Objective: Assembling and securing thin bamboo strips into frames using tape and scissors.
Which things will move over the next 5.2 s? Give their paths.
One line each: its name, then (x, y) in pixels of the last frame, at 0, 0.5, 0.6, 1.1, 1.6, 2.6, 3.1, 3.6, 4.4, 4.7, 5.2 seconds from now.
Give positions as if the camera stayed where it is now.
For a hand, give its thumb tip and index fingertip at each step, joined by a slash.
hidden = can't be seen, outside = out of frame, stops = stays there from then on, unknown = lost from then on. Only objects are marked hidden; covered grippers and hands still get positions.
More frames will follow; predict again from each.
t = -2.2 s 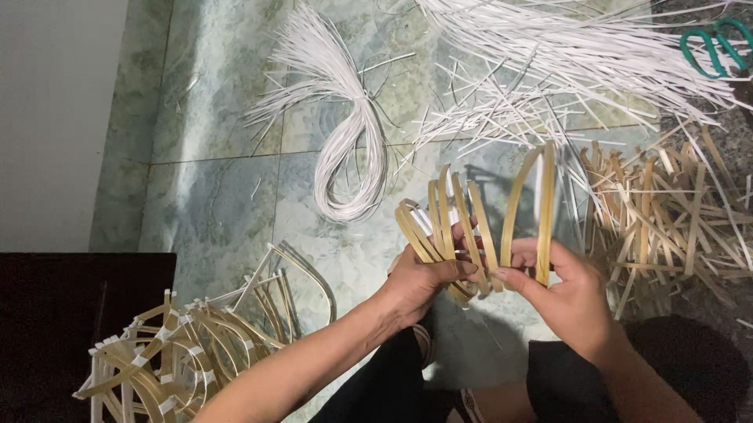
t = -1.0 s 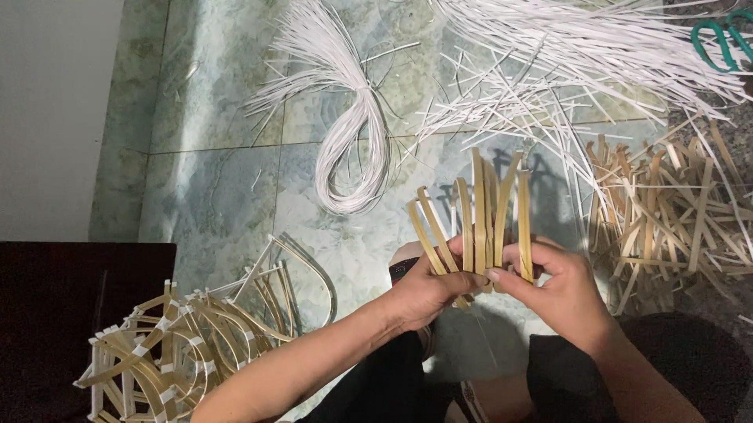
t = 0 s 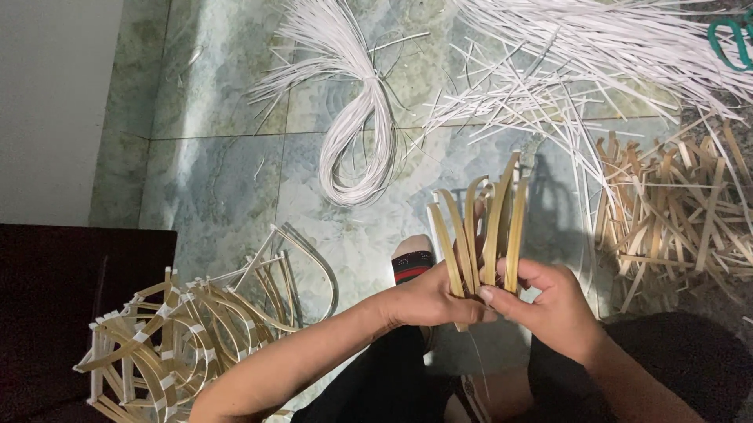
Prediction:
bunch of U-shaped bamboo frames: (480, 235) (496, 241) (504, 239) (513, 205) (554, 179) (617, 186) outside outside outside outside outside
left hand: (486, 316)/(507, 264) (461, 296)/(479, 208) (441, 266)/(455, 204) (409, 222)/(426, 214) (427, 220)/(441, 210) (422, 162)/(445, 151) (359, 125)/(375, 117) (550, 226)/(551, 225) (603, 244)/(583, 242) (603, 258)/(593, 256) (441, 183)/(446, 188)
right hand: (490, 295)/(483, 275) (497, 289)/(486, 265) (517, 277)/(504, 259) (536, 249)/(532, 236) (569, 225)/(564, 216) unknown

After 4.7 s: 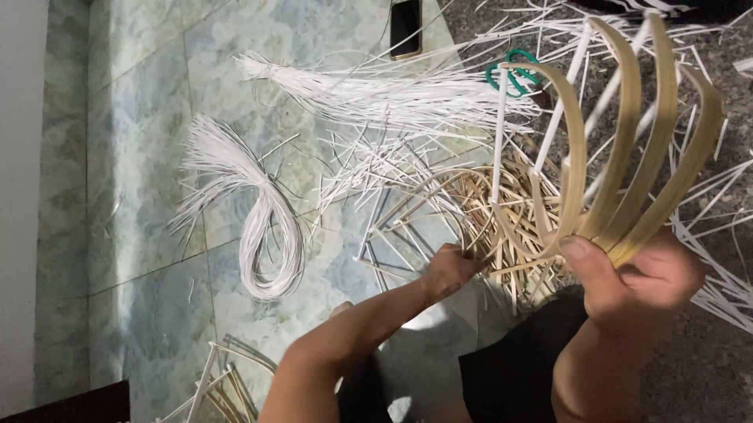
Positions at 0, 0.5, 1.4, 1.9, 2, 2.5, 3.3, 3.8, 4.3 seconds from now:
bunch of U-shaped bamboo frames: (624, 153) (489, 131) (399, 167) (370, 241) (373, 241) (343, 260) (386, 232) (329, 272) (330, 272)
left hand: (485, 270)/(480, 270) (309, 252)/(318, 255) (286, 280)/(293, 273) (347, 322)/(350, 326) (354, 322)/(355, 331) (345, 308)/(334, 264) (306, 294)/(312, 262) (338, 295)/(349, 279) (334, 301)/(340, 272)
right hand: (580, 247)/(583, 226) (446, 221)/(447, 207) (402, 209)/(406, 199) (403, 237)/(396, 224) (401, 237)/(393, 227) (353, 296)/(348, 270) (377, 264)/(374, 248) (361, 310)/(349, 293) (361, 305)/(353, 290)

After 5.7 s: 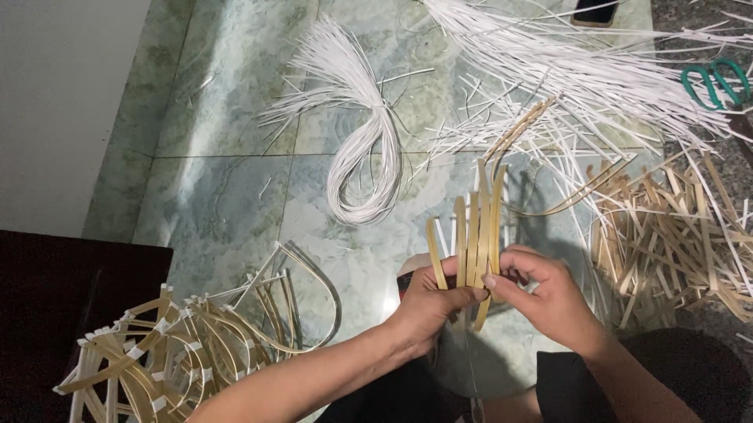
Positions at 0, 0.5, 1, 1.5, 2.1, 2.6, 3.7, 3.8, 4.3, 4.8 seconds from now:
bunch of U-shaped bamboo frames: (471, 241) (470, 250) (454, 247) (455, 240) (460, 239) (472, 245) stops
left hand: (482, 293)/(488, 272) (483, 294)/(490, 278) (463, 275)/(467, 247) (465, 275)/(470, 250) (473, 280)/(478, 264) (478, 292)/(489, 273) (470, 290)/(482, 278) (470, 290)/(482, 278) (470, 286)/(485, 272) (481, 302)/(466, 241)
right hand: (490, 283)/(488, 277) (489, 288)/(490, 281) (510, 279)/(501, 266) (479, 289)/(472, 269) (487, 290)/(483, 273) (495, 290)/(489, 272) (495, 291)/(487, 273) (495, 291)/(487, 273) (496, 291)/(494, 273) (483, 288)/(479, 271)

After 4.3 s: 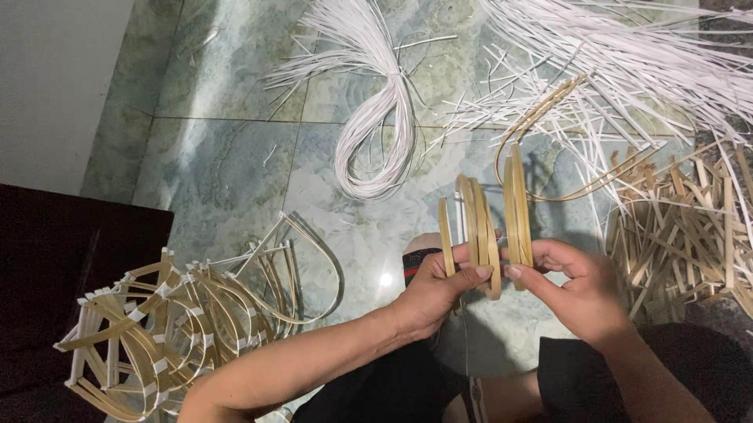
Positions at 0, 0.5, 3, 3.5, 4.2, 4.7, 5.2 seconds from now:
bunch of U-shaped bamboo frames: (486, 229) (486, 226) hidden (674, 165) (504, 237) (499, 216) (488, 236)
left hand: (487, 268)/(503, 254) (497, 285)/(485, 220) (525, 177)/(523, 161) (452, 139)/(460, 121) (506, 327)/(521, 217) (502, 257)/(522, 249) (467, 255)/(477, 266)
right hand: (513, 274)/(512, 255) (500, 271)/(497, 252) unknown

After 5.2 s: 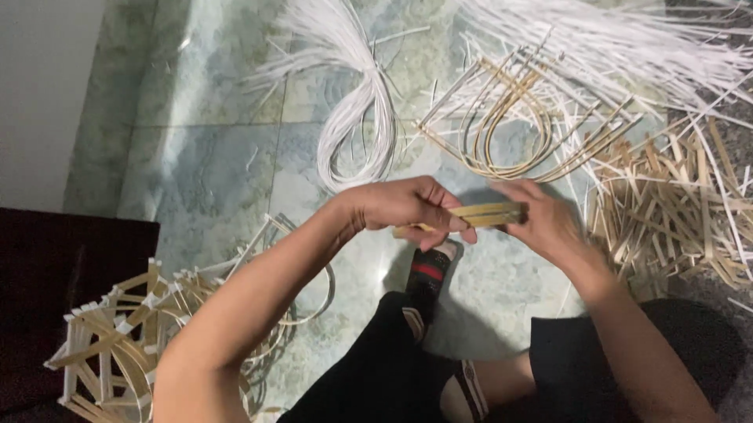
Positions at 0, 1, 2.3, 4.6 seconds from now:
bunch of U-shaped bamboo frames: (476, 215) (465, 239) (464, 248) (445, 237)
left hand: (456, 231)/(467, 242) (439, 237)/(445, 239) (442, 248)/(447, 259) (399, 226)/(395, 233)
right hand: (502, 230)/(503, 186) (490, 238)/(491, 230) (481, 266)/(478, 237) outside

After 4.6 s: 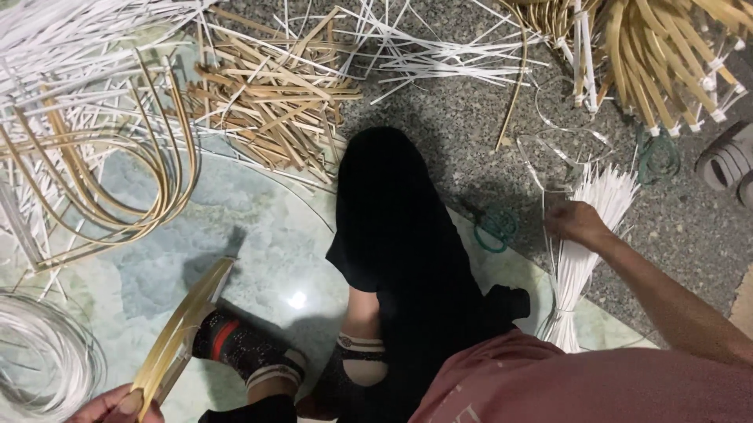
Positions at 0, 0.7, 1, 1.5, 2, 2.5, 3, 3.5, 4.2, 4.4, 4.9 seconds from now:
bunch of U-shaped bamboo frames: (182, 329) (192, 327) (194, 329) (199, 328) (187, 344) (194, 355) (177, 376) (173, 385) (161, 407) (164, 404) (165, 381)
white tape strip: (548, 241) (535, 224) (532, 236) (522, 231) (434, 292) (284, 398) (266, 392) (247, 400) (241, 415) (239, 419) (242, 413)
left hand: (128, 397)/(139, 401) (152, 392)/(162, 397) (151, 393)/(163, 390) (155, 395)/(170, 388) (158, 399)/(176, 384) (177, 394)/(186, 380) (167, 397)/(178, 384) (169, 382)/(174, 370) (149, 380)/(175, 380) (155, 380)/(174, 391) (161, 400)/(170, 386)
right hand: (547, 221)/(549, 219) (533, 207)/(526, 205) (535, 207)/(528, 206) (502, 208)/(502, 204) (391, 250)/(382, 249) (221, 374)/(212, 385) (205, 378)/(211, 399) (156, 377)/(155, 368) (174, 390)/(146, 413) (178, 376)/(147, 392) (183, 377)/(146, 382)

